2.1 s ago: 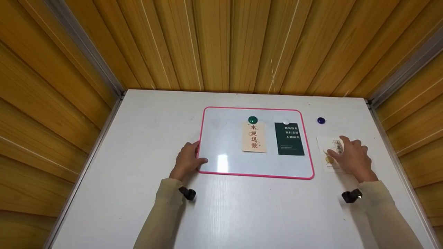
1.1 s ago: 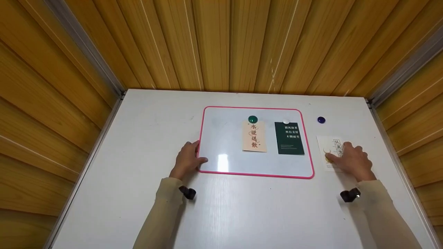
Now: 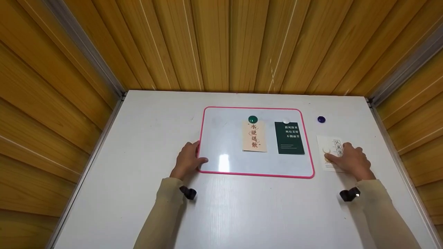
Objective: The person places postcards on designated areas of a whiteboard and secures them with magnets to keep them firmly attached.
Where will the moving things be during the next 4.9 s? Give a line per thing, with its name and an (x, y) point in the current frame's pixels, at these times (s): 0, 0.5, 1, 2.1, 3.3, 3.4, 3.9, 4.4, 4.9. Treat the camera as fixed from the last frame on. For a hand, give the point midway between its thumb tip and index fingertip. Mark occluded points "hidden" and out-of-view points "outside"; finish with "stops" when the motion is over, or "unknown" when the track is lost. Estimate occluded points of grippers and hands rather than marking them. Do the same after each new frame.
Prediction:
white postcard with gold moons: (334, 153) (334, 153) (333, 152) (335, 150) (336, 144) (336, 144) (336, 142) (335, 139) (332, 136)
right hand: (338, 155) (338, 155) (340, 155) (353, 145) (354, 137) (354, 137) (353, 135) (352, 132) (349, 129)

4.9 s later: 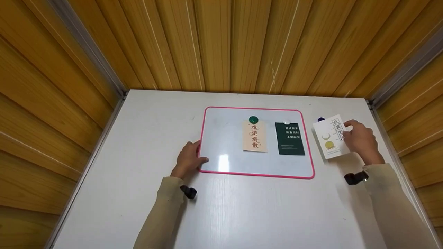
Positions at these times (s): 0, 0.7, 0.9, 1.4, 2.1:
white postcard with gold moons: (332, 137) (327, 134) (325, 133) (319, 130) (305, 126)
right hand: (349, 131) (343, 127) (341, 126) (335, 124) (321, 119)

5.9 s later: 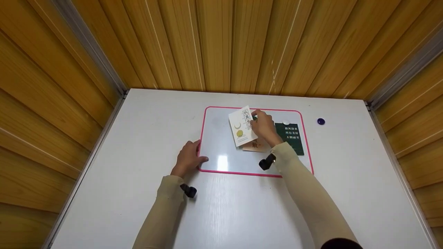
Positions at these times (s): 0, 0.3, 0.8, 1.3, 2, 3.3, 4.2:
white postcard with gold moons: (243, 126) (237, 126) (231, 127) (227, 127) (227, 128) (223, 131) (223, 133)
right hand: (255, 120) (249, 120) (243, 122) (239, 122) (239, 121) (230, 133) (230, 134)

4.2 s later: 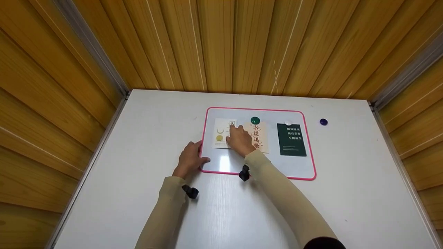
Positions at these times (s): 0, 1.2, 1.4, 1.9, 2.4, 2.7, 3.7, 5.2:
right hand: (232, 134) (233, 135) (233, 135) (232, 130) (234, 129) (236, 131) (251, 129) (268, 125)

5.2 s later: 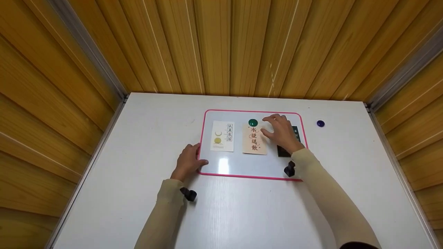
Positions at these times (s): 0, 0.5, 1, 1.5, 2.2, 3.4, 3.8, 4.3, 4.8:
right hand: (265, 127) (274, 126) (285, 123) (293, 120) (308, 118) (324, 127) stops

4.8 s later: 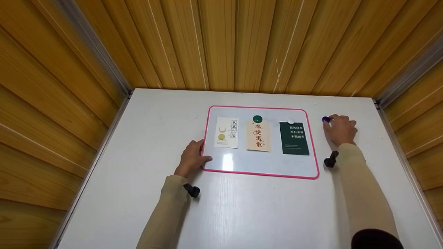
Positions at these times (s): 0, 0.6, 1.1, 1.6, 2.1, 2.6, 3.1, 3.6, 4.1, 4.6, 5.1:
round blue magnet: (326, 119) (326, 119) (327, 119) (326, 117) (326, 116) (325, 115) (325, 115) (323, 114) (319, 113) (314, 112) (305, 109)

